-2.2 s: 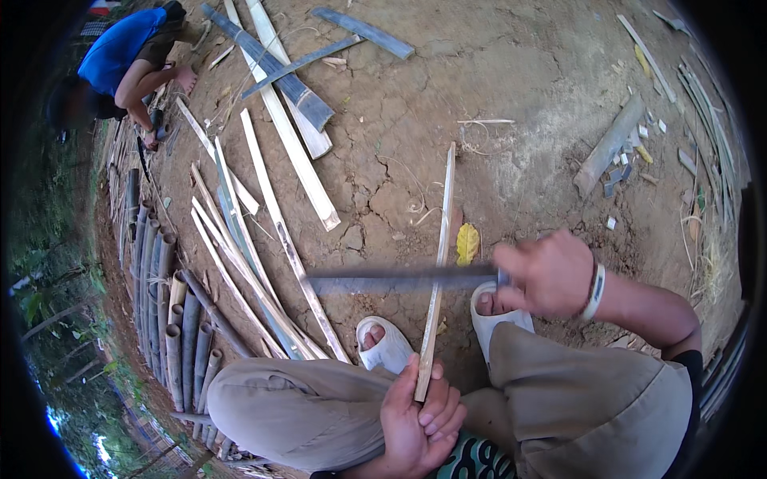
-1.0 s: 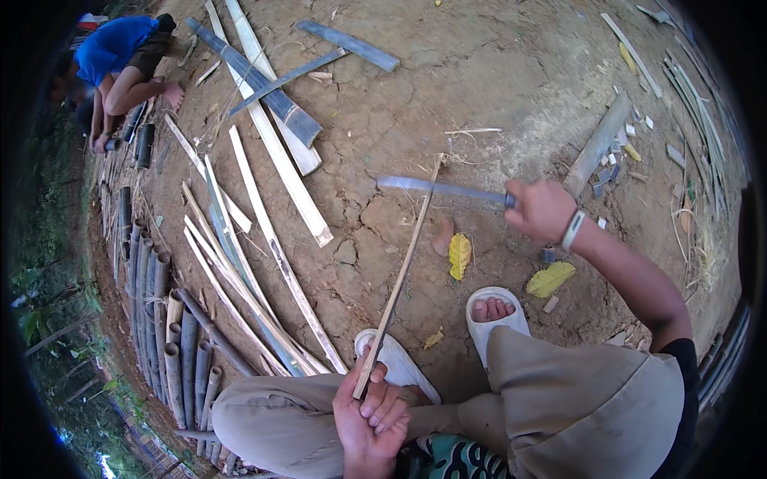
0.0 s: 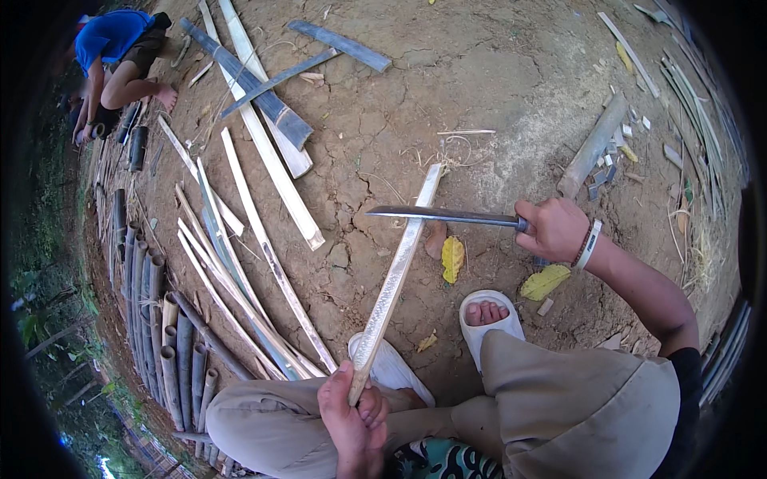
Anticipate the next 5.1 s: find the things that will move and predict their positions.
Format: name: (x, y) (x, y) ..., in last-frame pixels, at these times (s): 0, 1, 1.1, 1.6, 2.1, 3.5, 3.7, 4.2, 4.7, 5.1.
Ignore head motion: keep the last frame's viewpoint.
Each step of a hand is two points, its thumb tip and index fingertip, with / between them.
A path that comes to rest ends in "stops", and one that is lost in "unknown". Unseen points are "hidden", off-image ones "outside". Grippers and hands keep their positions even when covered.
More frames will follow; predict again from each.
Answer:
machete with wooden handle: (461, 217) (490, 191) (487, 195) (422, 304) (449, 217) (462, 199) (473, 201) (499, 179) (428, 128) (315, 266)
narrow shaved bamboo strip: (397, 278) (394, 279) (391, 280) (407, 272) (406, 276) (398, 279) (394, 277) (391, 272) (420, 195) (330, 311)
left hand: (335, 365)/(363, 385) (337, 363)/(355, 376) (334, 362)/(353, 376) (357, 364)/(375, 383) (361, 365)/(378, 380) (342, 361)/(360, 372) (341, 359)/(356, 372) (344, 369)/(364, 383) (463, 372)/(453, 357) (125, 318)/(163, 259)
right hand: (526, 224)/(532, 214) (528, 218)/(536, 212) (530, 226)/(538, 220) (500, 297)/(508, 278) (506, 245)/(514, 231) (513, 223)/(520, 210) (524, 220)/(532, 212) (521, 240)/(531, 236) (444, 279)/(453, 246) (441, 363)/(424, 312)

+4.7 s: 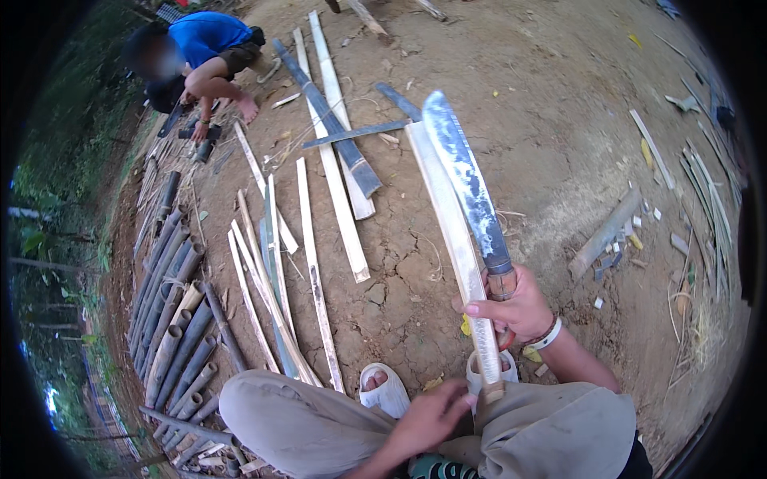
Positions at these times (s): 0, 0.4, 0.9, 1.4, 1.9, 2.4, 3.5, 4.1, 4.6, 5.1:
machete with wooden handle: (476, 204) (379, 279) (435, 206) (427, 338) (420, 342) (471, 269) (470, 270) (487, 264) (466, 286) (442, 320)
narrow shaved bamboo strip: (461, 249) (380, 314) (405, 291) (451, 306) (446, 304) (443, 304) (428, 306) (423, 301) (431, 304) (439, 302)
left hand: (464, 396)/(458, 386) (229, 259)/(265, 236) (341, 314)/(344, 302) (413, 388)/(414, 380) (410, 382)/(408, 375) (410, 383)/(406, 379) (372, 382)/(365, 382) (367, 369)/(363, 367) (377, 363)/(383, 369) (394, 375)/(402, 380)
right hand: (466, 311)/(477, 291) (452, 369)/(448, 332) (477, 264)/(488, 248) (485, 353)/(499, 339) (485, 350)/(502, 334) (500, 300)/(517, 293) (500, 302)/(513, 294) (514, 287)/(528, 283) (500, 320)/(513, 311) (496, 330)/(512, 318)

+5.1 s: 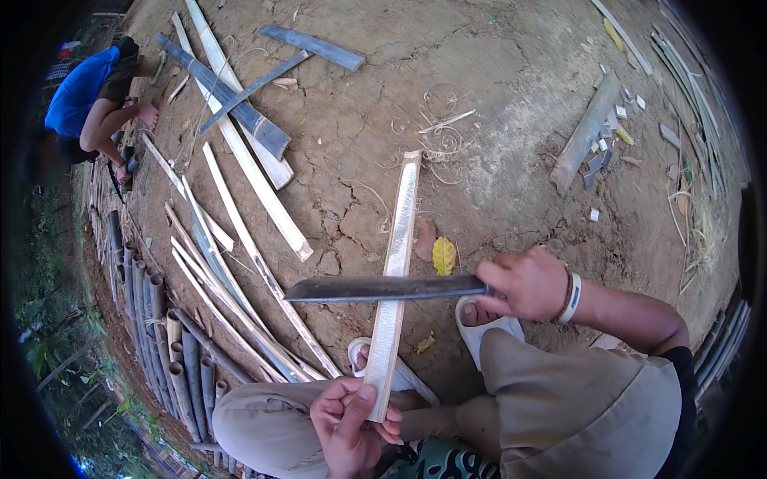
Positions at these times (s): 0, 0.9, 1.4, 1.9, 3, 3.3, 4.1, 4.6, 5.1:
machete with wooden handle: (407, 289) (436, 218) (392, 268) (383, 333) (437, 177) (380, 311) (432, 182) (436, 171) (349, 223)
narrow shaved bamboo strip: (393, 278) (376, 270) (382, 278) (380, 275) (368, 273) (371, 272) (359, 262) (416, 277) (362, 302)
left hand: (364, 391)/(377, 388) (317, 376)/(340, 384) (365, 375)/(372, 388) (364, 378)/(369, 390) (331, 361)/(358, 384) (327, 361)/(373, 376) (316, 356)/(342, 351) (408, 381)/(425, 379) (396, 418)/(357, 381)
right hand: (479, 284)/(496, 263) (487, 245)/(501, 232) (458, 295)/(464, 270) (466, 319)/(474, 292) (479, 210)/(491, 199) (457, 319)/(465, 296) (476, 208)/(485, 195) (439, 265)/(448, 242) (405, 339)/(401, 306)

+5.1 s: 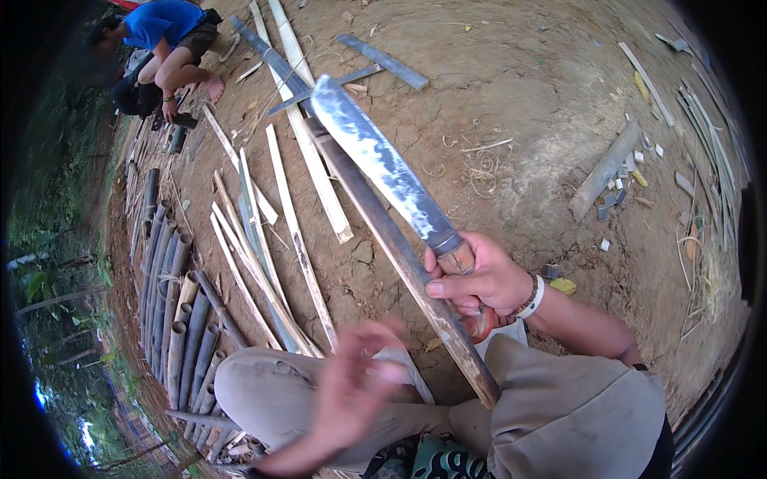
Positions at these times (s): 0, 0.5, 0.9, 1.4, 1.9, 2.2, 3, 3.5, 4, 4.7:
machete with wooden handle: (405, 192) (348, 235) (474, 128) (467, 226) (444, 235) (433, 247) (470, 218) (504, 205) (509, 198) (511, 201)
narrow shaved bamboo strip: (401, 257) (344, 307) (377, 211) (404, 240) (408, 244) (401, 242) (402, 238) (393, 233) (349, 239) (408, 273)
left hand: (409, 367)/(381, 328) (266, 250)/(277, 242) (327, 239)/(332, 213) (339, 306)/(329, 293) (354, 316)/(340, 305) (348, 315)/(329, 303) (343, 307)/(331, 298) (357, 298)/(339, 300) (323, 271)/(318, 268) (392, 342)/(393, 334)
right hand: (431, 294)/(431, 270) (398, 329)/(392, 298) (502, 195)/(513, 210) (497, 274)/(507, 277) (487, 260)/(502, 262) (478, 269)/(497, 268) (508, 232)/(524, 241) (525, 232)/(536, 239) (529, 227)/(543, 237) (526, 234)/(536, 216)

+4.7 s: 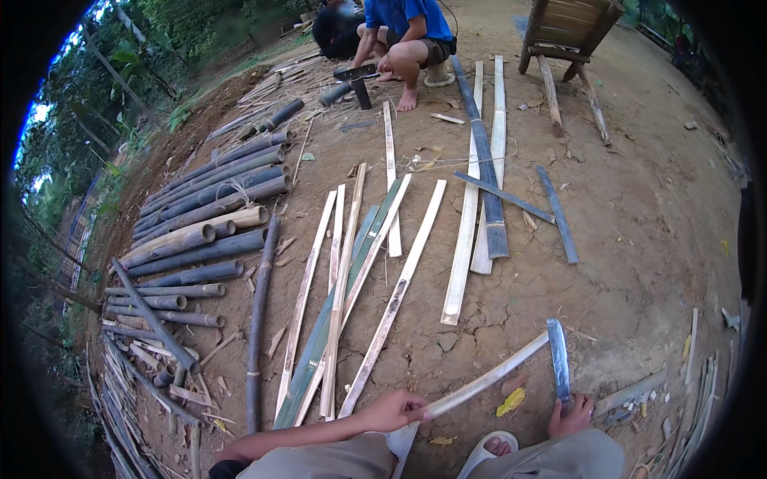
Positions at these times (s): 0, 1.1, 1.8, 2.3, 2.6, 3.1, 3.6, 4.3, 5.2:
machete with wooden handle: (561, 374) (560, 377) (560, 377) (560, 377) (560, 377) (564, 344) (564, 377) (594, 369) (594, 369)
narrow shaved bamboo strip: (485, 381) (618, 301) (616, 315) (616, 315) (616, 315) (616, 315) (616, 315) (614, 315) (554, 339)
wide bamboo slat with dark back: (558, 213) (558, 213) (551, 203) (487, 248) (486, 297) (480, 299) (496, 331) (549, 335) (562, 349)
left hand: (427, 420)/(427, 414) (496, 403)/(496, 401) (433, 367)/(437, 366) (399, 286)/(393, 279) (398, 231)/(417, 224) (385, 268)/(387, 241) (422, 330)/(433, 318) (496, 388)/(503, 378) (513, 392)/(521, 394)
right hand: (557, 402)/(572, 394) (606, 342)/(612, 336) (565, 245)/(574, 234) (539, 307)/(538, 298) (541, 355)/(532, 361) (558, 342)/(570, 325) (552, 428)/(571, 416) (600, 361)/(609, 356) (530, 387)/(542, 390)

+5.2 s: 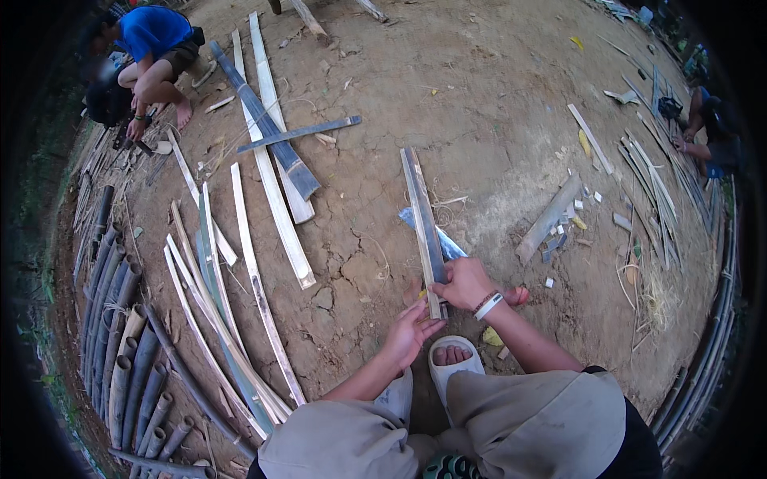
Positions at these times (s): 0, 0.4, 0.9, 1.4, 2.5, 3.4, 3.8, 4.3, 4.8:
machete with wooden handle: (452, 249) (452, 249) (452, 249) (452, 249) (481, 243) (456, 310) (432, 313) (442, 305) (439, 312)
narrow shaved bamboo strip: (423, 228) (425, 230) (426, 228) (468, 214) (509, 192) stops
wide bamboo slat with dark back: (434, 234) (435, 235) (435, 236) (418, 229) (371, 250) (425, 277) stops
left hand: (421, 302)/(434, 296) (423, 300)/(437, 297) (426, 301)/(436, 294) (425, 308)/(415, 294) (306, 302)/(314, 297) (392, 366)/(403, 352) (404, 370)/(418, 350) (405, 366)/(417, 341) (404, 370)/(415, 344)
right hand: (434, 287)/(451, 280) (436, 281)/(449, 277) (430, 282)/(448, 278) (467, 264)/(464, 257) (491, 279)/(496, 280) (447, 352)/(458, 341) (444, 343)/(457, 335) (455, 344)/(465, 337) (454, 341)/(467, 338)

